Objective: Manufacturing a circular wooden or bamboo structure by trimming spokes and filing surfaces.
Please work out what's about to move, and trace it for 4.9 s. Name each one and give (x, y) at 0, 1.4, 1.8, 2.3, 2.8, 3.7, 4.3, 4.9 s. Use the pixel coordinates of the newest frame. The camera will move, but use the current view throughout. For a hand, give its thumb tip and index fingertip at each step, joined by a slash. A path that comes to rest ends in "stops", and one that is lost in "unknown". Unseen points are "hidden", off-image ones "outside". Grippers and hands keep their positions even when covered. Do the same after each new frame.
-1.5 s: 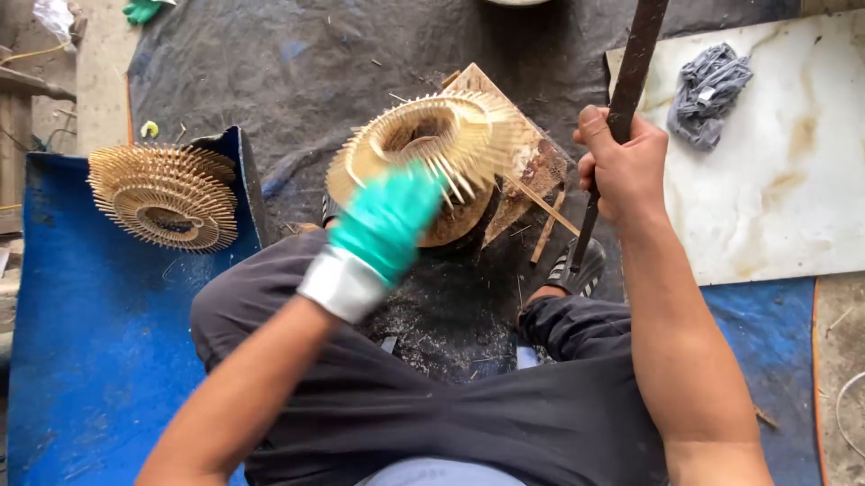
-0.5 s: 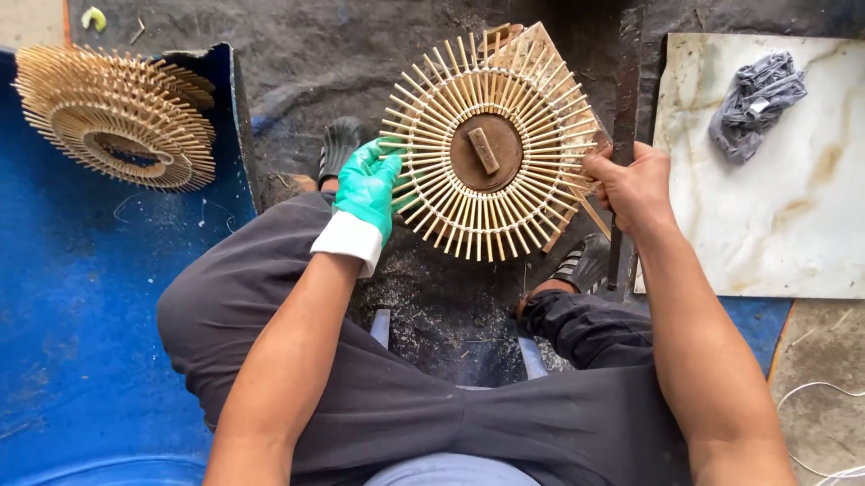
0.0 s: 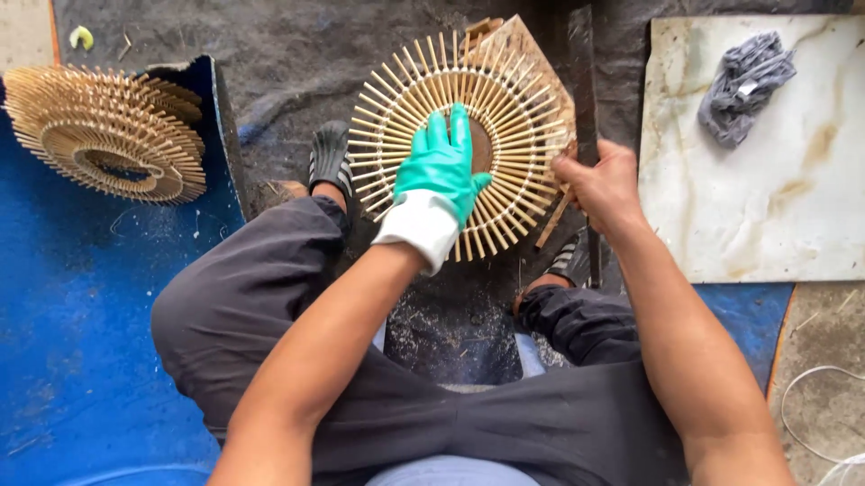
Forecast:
round spoked bamboo frame: (457, 146) (474, 167) (469, 173) (464, 173) (464, 175) (465, 172) (464, 169) (463, 164)
long dark metal knife: (587, 142) (566, 318) (561, 316) (562, 321) (561, 320) (561, 316) (562, 313) (567, 307)
left hand: (481, 181)/(449, 110) (492, 177)/(506, 145) (474, 194)/(502, 164) (487, 184)/(500, 148) (475, 204)/(505, 154) (465, 217)/(500, 153) (478, 197)/(497, 144) (476, 192)/(501, 143)
right hand: (553, 163)/(560, 163) (568, 285)/(567, 264) (567, 289)/(570, 265) (564, 294)/(566, 267) (563, 293)/(563, 269) (564, 288)/(566, 263) (563, 287)/(565, 261) (566, 280)/(571, 256)

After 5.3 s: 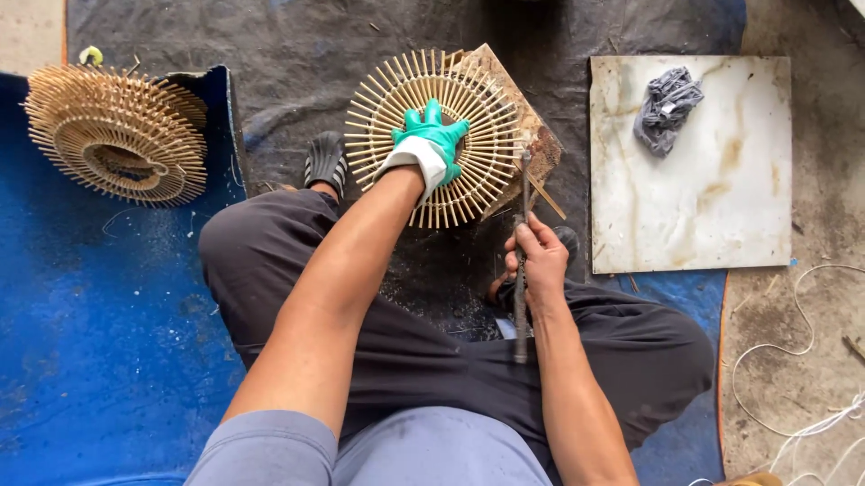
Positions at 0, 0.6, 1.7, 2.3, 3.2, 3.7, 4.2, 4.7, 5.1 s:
left hand: (453, 166)/(467, 128) (442, 173)/(454, 114) (444, 177)/(466, 116) (451, 168)/(461, 109) (444, 175)/(458, 102) (459, 165)/(463, 104) (447, 167)/(471, 112) (462, 159)/(463, 96) (456, 160)/(469, 104)

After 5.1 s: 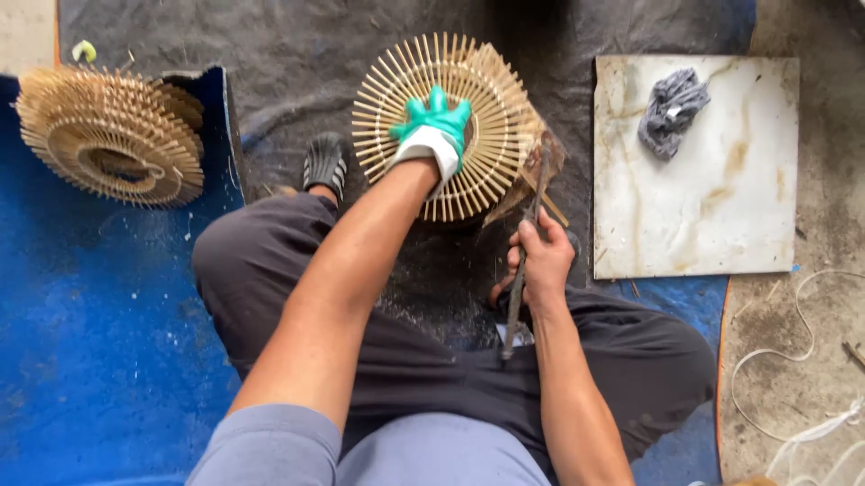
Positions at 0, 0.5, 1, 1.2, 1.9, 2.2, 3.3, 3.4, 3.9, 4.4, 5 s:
round spoked bamboo frame: (443, 127) (446, 125) (451, 133) (450, 132) (449, 136) (450, 135) (451, 136) (452, 140) stops
left hand: (456, 165)/(470, 109) (447, 162)/(476, 112) (453, 162)/(474, 113) (464, 171)/(477, 110) (466, 170)/(482, 122) (466, 176)/(477, 110) (457, 176)/(479, 114) (455, 176)/(479, 116) (462, 175)/(481, 121) (458, 182)/(480, 129) (456, 189)/(472, 125)

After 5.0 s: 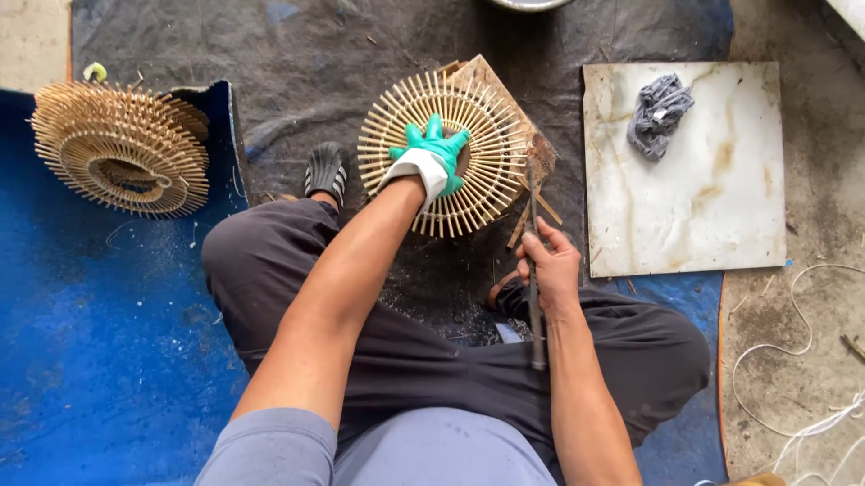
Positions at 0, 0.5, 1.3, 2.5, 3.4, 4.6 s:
long dark metal knife: (534, 261) (531, 259) (530, 255) (529, 260) (521, 252) (521, 248)
left hand: (452, 196)/(465, 134) (454, 194)/(454, 125) (444, 183)/(459, 136) (450, 173)/(445, 120) (445, 181)/(442, 128) (452, 170)/(457, 131)

